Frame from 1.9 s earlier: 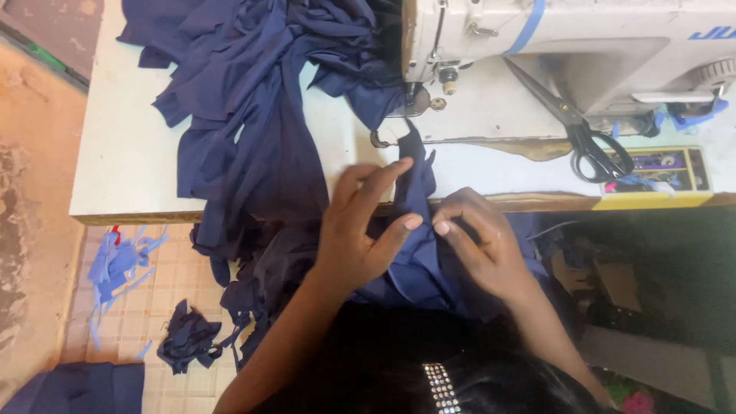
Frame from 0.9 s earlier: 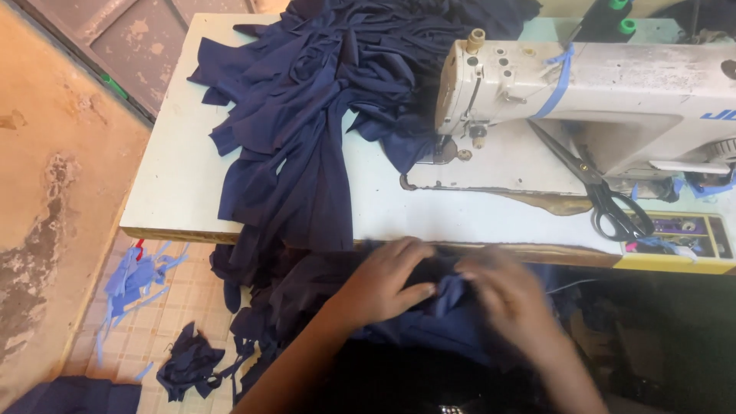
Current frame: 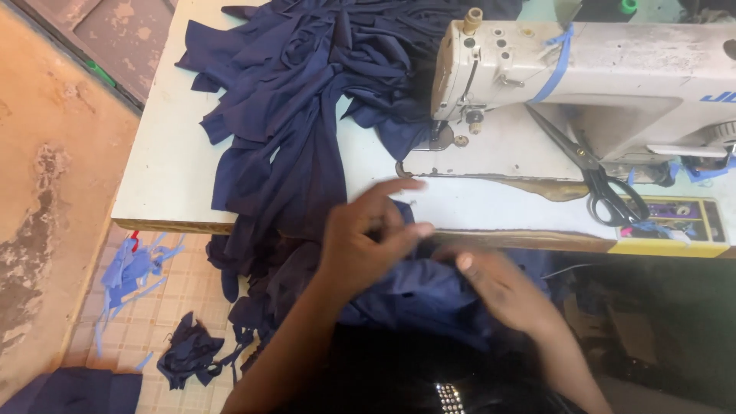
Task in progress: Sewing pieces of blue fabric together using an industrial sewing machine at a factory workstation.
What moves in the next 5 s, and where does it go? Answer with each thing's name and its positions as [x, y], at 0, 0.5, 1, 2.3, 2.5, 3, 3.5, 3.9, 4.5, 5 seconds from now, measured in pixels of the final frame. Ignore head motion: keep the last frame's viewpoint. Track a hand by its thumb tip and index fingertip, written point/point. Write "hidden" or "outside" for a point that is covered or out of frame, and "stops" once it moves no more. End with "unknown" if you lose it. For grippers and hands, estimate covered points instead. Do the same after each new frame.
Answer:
navy blue fabric piece: [416, 287] [445, 276] [463, 278] [429, 263] [431, 271] [440, 277] [443, 271] [451, 282] [427, 260] [433, 217]
left hand: [433, 233]/[421, 194] [438, 260]/[444, 244] [447, 266]/[475, 261] [375, 211]/[381, 218] [356, 218]/[360, 220] [435, 261]/[438, 256] [442, 236]/[449, 242] [453, 243]/[457, 239] [419, 205]/[420, 202] [427, 161]/[427, 141]
right hand: [464, 250]/[434, 259] [460, 268]/[449, 277] [421, 324]/[422, 309] [486, 266]/[512, 292] [524, 263]/[534, 285] [442, 272]/[440, 250] [456, 244]/[464, 241] [476, 243]/[467, 249] [463, 251]/[467, 244] [478, 198]/[489, 208]

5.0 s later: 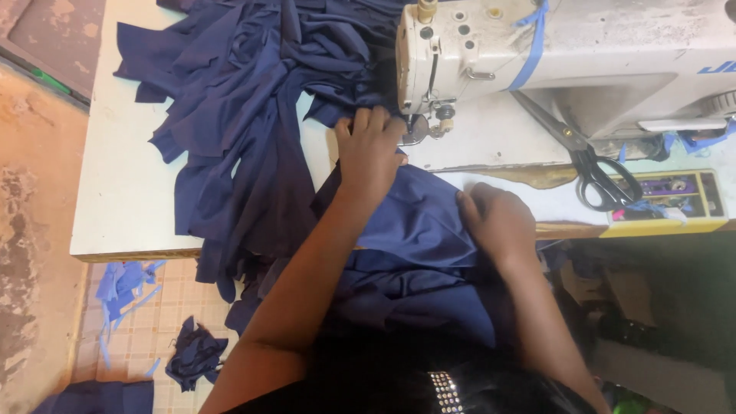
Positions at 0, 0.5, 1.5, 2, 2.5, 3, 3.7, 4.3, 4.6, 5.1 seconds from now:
navy blue fabric piece: [412, 219] [439, 209] [436, 203] [407, 197] [386, 186] [371, 201] [387, 187] [384, 172] [376, 174] [369, 169]
left hand: [401, 158]/[398, 136] [428, 173]/[411, 144] [419, 164]/[422, 138] [393, 146]/[413, 137] [351, 109]/[368, 105] [347, 191]/[332, 148] [388, 177]/[391, 175] [415, 187]/[407, 187] [415, 200]/[417, 193] [424, 195]/[423, 189]
right hand: [458, 196]/[471, 202] [550, 145]/[564, 137] [614, 161]/[615, 136] [461, 140]/[470, 134] [434, 203]/[414, 189] [428, 219]/[425, 206] [408, 197]/[416, 185] [414, 185]/[416, 186] [426, 184]/[422, 184] [430, 188]/[424, 192]

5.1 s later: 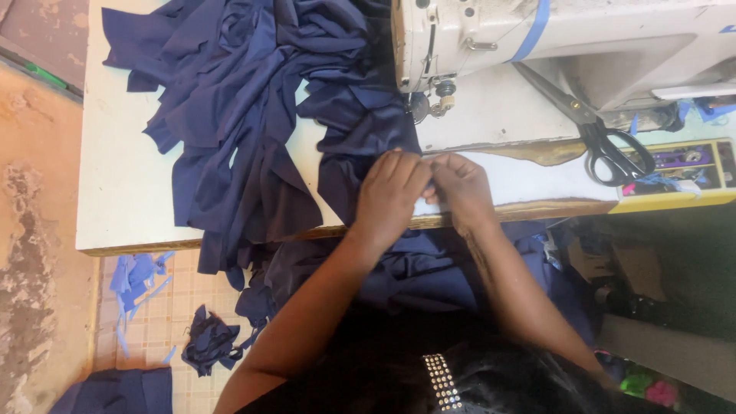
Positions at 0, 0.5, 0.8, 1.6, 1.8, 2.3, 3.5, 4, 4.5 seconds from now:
navy blue fabric piece: [368, 149] [369, 161] [369, 145] [373, 151] [367, 151] [369, 148] [365, 148] [354, 145] [349, 148]
left hand: [426, 174]/[425, 168] [411, 209]/[423, 191] [383, 183]/[397, 161] [409, 196]/[424, 188] [389, 181]/[404, 165] [401, 177]/[408, 168] [415, 207]/[418, 192] [410, 141]/[414, 135] [420, 129]/[412, 107]
right hand: [432, 166]/[426, 171] [426, 187]/[418, 181] [435, 166]/[429, 148] [428, 180]/[429, 174] [413, 186]/[420, 172] [413, 178]/[413, 171] [434, 195]/[421, 180] [429, 141]/[416, 116] [432, 96]/[447, 105]

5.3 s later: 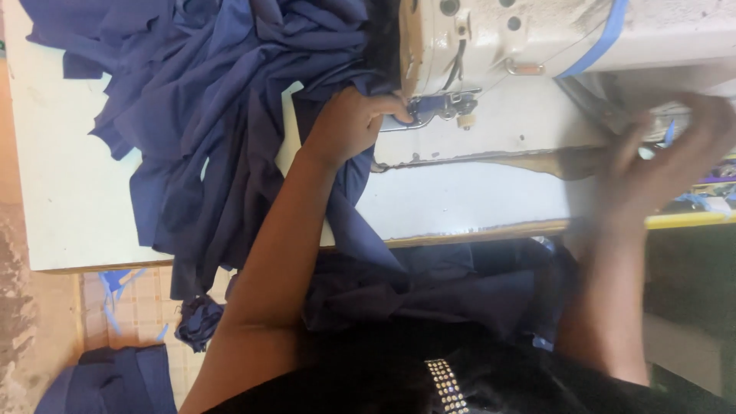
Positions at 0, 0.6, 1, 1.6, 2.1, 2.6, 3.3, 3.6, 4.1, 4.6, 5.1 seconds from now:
navy blue fabric piece: [347, 178] [354, 179] [353, 177] [281, 157] stops
navy blue fabric piece: hidden hidden hidden [443, 329] [432, 322] [381, 291] [347, 311] outside [403, 370] [436, 346] outside
left hand: [373, 115]/[407, 122] [378, 102]/[405, 110] [355, 99]/[393, 83] [307, 212]/[287, 176] [320, 272]/[341, 264] [305, 229]/[238, 157] [425, 293]/[425, 252] [419, 404]/[430, 382] [238, 279]/[320, 212] [384, 314]/[390, 301] [437, 363]/[421, 354]
right hand: [655, 116]/[679, 96] [668, 155]/[683, 117] [685, 159]/[719, 109] [620, 206]/[613, 199] [534, 243]/[531, 231] [410, 301]/[403, 289] [394, 350]/[367, 311] outside [500, 321]/[521, 329] [557, 280]/[589, 346] [490, 388]/[460, 356]

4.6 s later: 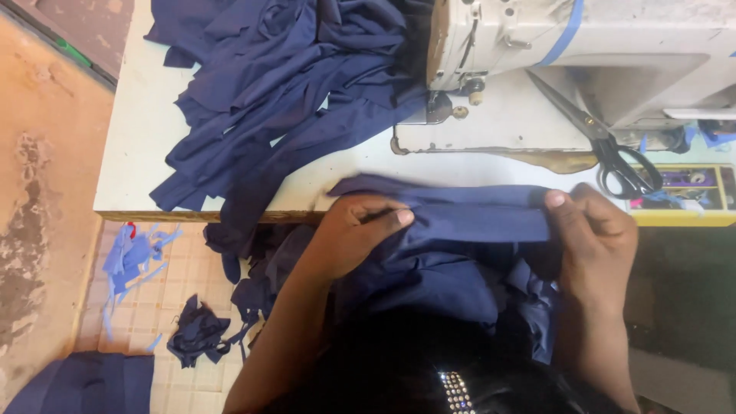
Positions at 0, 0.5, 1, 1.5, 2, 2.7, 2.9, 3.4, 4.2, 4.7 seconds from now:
navy blue fabric piece: [454, 230] [449, 263] [424, 279] [446, 246] [454, 246] [421, 196] [432, 195] [462, 176] [463, 168] [425, 173]
left hand: [411, 216]/[414, 216] [454, 249]/[440, 247] [439, 246]/[438, 248] [429, 219]/[432, 212] [437, 220]/[436, 218] [409, 135]/[403, 114] [413, 137]/[412, 133] [449, 152]/[437, 115] [436, 137]/[447, 108] [421, 131]/[444, 110]
right hand: [551, 192]/[578, 241] [498, 244]/[474, 222] [424, 258]/[411, 246] [475, 206]/[473, 194] [457, 212]/[465, 191] [468, 175]/[479, 178] [468, 176]/[482, 181] [639, 114]/[664, 103] [629, 151]/[633, 127] [630, 129]/[662, 95]

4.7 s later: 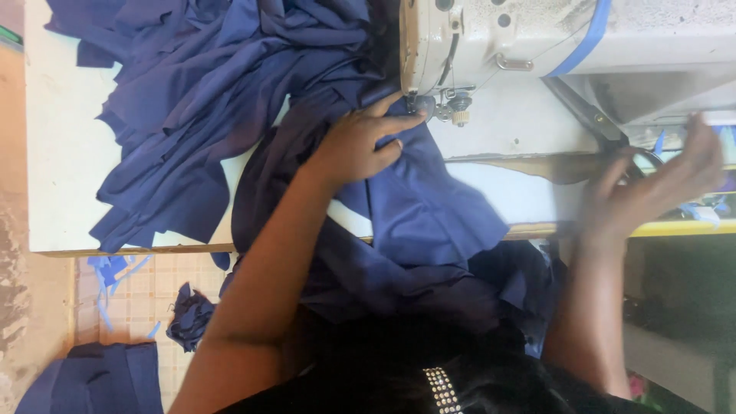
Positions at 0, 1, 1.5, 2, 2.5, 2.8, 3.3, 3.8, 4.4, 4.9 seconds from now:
navy blue fabric piece: [403, 201] [359, 168] [348, 158] [347, 159] [348, 173] [348, 188] [354, 178] [359, 145] [334, 145] [309, 128]
left hand: [399, 144]/[426, 116] [399, 210]/[410, 206] [378, 202]/[388, 197] [388, 166]/[398, 168] [412, 212]/[426, 203] [419, 175]/[423, 158] [411, 184]/[405, 148] [397, 117]/[393, 87] [453, 153]/[419, 109] [403, 125]/[414, 118]
right hand: [650, 149]/[698, 116] [397, 191]/[417, 170] [426, 189]/[424, 180] [407, 190]/[415, 181] [424, 179]/[419, 185] [415, 191]/[423, 200] [432, 218]/[415, 197] [432, 156]/[415, 120] [418, 98]/[427, 107] [486, 93]/[489, 109]

